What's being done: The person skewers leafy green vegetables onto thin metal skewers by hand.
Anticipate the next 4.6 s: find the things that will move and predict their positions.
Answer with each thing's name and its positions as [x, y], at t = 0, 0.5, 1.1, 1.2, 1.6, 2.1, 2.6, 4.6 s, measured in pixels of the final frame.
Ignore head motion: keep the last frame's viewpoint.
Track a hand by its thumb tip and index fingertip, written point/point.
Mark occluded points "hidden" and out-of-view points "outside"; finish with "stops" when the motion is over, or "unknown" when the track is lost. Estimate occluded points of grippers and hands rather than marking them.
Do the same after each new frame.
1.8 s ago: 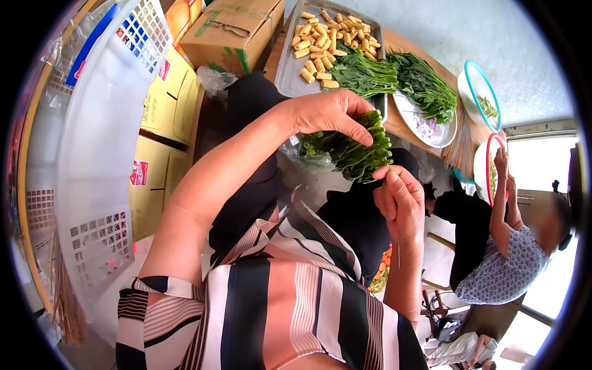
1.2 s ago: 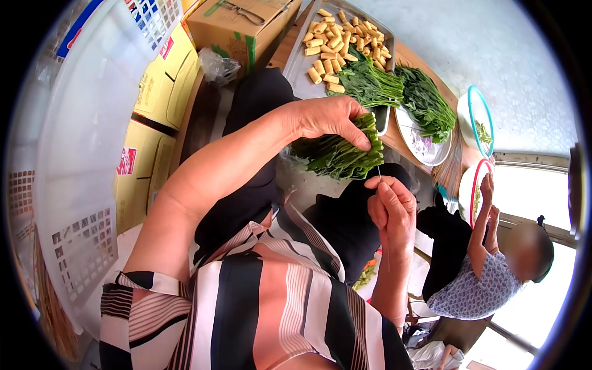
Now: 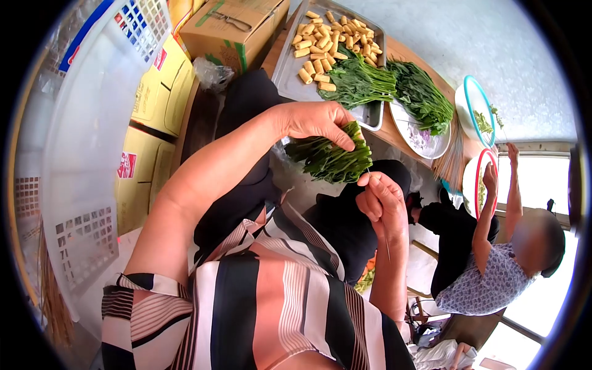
metal skewer loaded with leafy greens: [339, 155] [368, 164] [391, 167] [391, 167] [390, 165] [388, 167] [381, 167] hidden
small bunch of leafy green stalks: hidden hidden hidden hidden hidden [369, 90] [387, 54] [327, 123]
left hand: [351, 149]/[360, 148] [366, 111]/[368, 111] [382, 102]/[384, 94] [380, 102]/[381, 92] [382, 108]/[386, 100] [385, 70]/[385, 69] [400, 30]/[400, 31] [355, 102]/[359, 98]
right hand: [376, 178]/[363, 183] [381, 183]/[371, 185] [398, 189]/[390, 189] [399, 189]/[391, 189] [399, 188]/[390, 189] [396, 189]/[389, 189] [393, 189]/[384, 190] unknown

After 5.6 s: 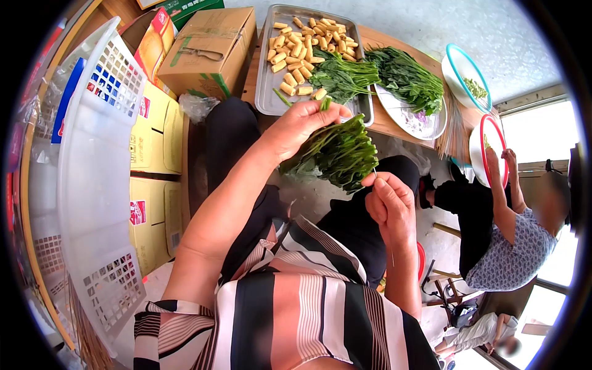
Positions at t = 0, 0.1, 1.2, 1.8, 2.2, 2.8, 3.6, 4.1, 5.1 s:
metal skewer loaded with leafy greens: [346, 154] [349, 153] hidden [340, 162] [340, 165] [338, 171] [335, 167] [320, 159] [316, 165]
left hand: [337, 109]/[349, 113] [330, 104]/[341, 103] [328, 106]/[335, 108] [329, 110]/[335, 113] [329, 115]/[334, 120] [327, 123]/[332, 127] [341, 147]/[351, 137] [342, 140]/[346, 129] [336, 135]/[339, 130]

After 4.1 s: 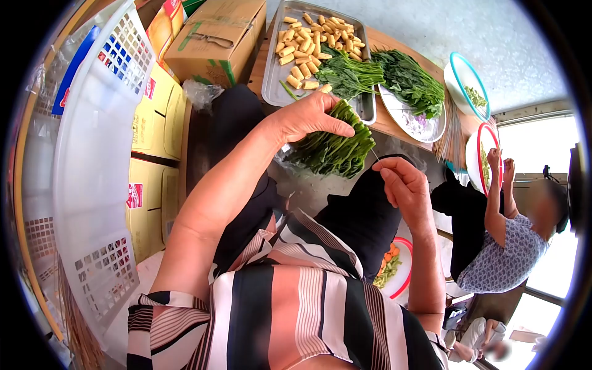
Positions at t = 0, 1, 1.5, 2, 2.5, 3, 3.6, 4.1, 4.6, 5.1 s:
metal skewer loaded with leafy greens: [339, 145] [334, 150] [345, 139] [415, 76] [429, 53] [425, 81] [429, 88] stops
left hand: [354, 132]/[357, 122] [348, 127]/[350, 122] [344, 100]/[351, 92] [320, 78]/[326, 84] unknown
right hand: [385, 171]/[376, 170] [382, 171]/[374, 172] [394, 164]/[386, 165] [433, 109]/[424, 108] [449, 78]/[443, 77] [444, 113]/[441, 115] [441, 164]/[439, 167] [438, 161]/[436, 163] [443, 160]/[440, 163] [434, 162]/[433, 163]

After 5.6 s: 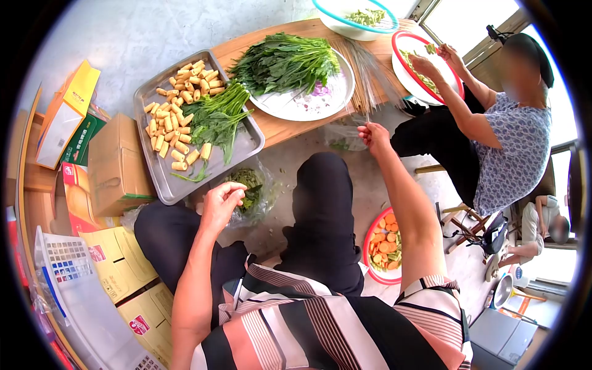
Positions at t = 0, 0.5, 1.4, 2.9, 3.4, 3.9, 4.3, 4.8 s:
thin metal skewer: [363, 96] [298, 153] [253, 132] [285, 126] [289, 122] [289, 124] [280, 135] [280, 152]
small bunch of leafy green stalks: hidden hidden hidden hidden [221, 109] [221, 113] [205, 110] [157, 134]
right hand: [367, 122]/[365, 123] [319, 203]/[315, 205] [260, 88]/[250, 91] [293, 76]/[282, 79] [296, 74]/[285, 77] [295, 76]/[284, 79] [281, 85]/[272, 88] [267, 105]/[260, 110]

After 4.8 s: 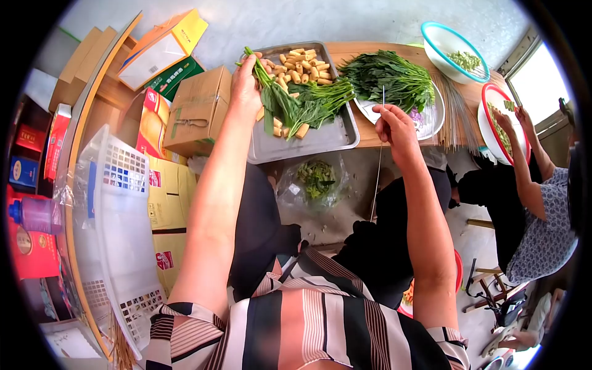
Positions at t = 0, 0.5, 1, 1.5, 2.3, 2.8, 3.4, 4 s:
thin metal skewer: [380, 153] [339, 130] [340, 132] [343, 136] stops
small bunch of leafy green stalks: [274, 95] [274, 116] [281, 117] [284, 119] [283, 121] [280, 124] [287, 125] [286, 118]
left hand: [253, 56]/[260, 56] [273, 85]/[275, 84] [287, 90]/[288, 87] [291, 90]/[292, 88] [291, 92]/[296, 91] [296, 98]/[298, 97] [292, 94]/[298, 91] [296, 93]/[297, 91]
right hand: [383, 109]/[375, 111] [318, 89]/[310, 91] [314, 99]/[305, 99] [313, 103]/[302, 100] [313, 106]/[302, 103] [314, 110]/[304, 107] [316, 108]/[304, 99] [318, 107]/[305, 99]

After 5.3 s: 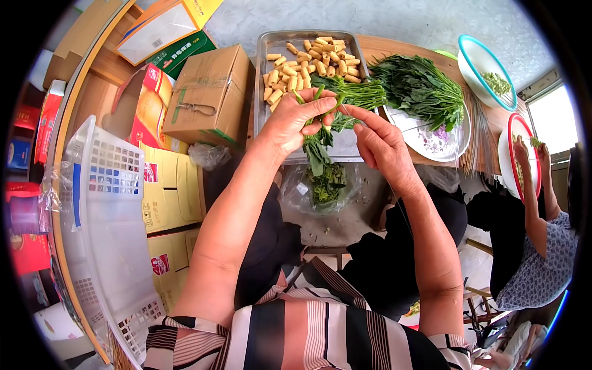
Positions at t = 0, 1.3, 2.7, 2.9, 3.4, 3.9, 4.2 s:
small bunch of leafy green stalks: [316, 137] [315, 138] [319, 135] [319, 135] [318, 135] [323, 119] [320, 120]
left hand: [331, 101]/[339, 96] [335, 105]/[337, 101] [325, 93]/[333, 95] [327, 92]/[331, 97] [327, 96]/[332, 98] [312, 82]/[323, 86] [308, 82]/[318, 87]
right hand: [357, 128]/[343, 111] [356, 125]/[344, 114] [352, 124]/[351, 129] [352, 124]/[351, 130] [353, 125]/[351, 131] [359, 120]/[356, 125] [360, 119]/[357, 125]

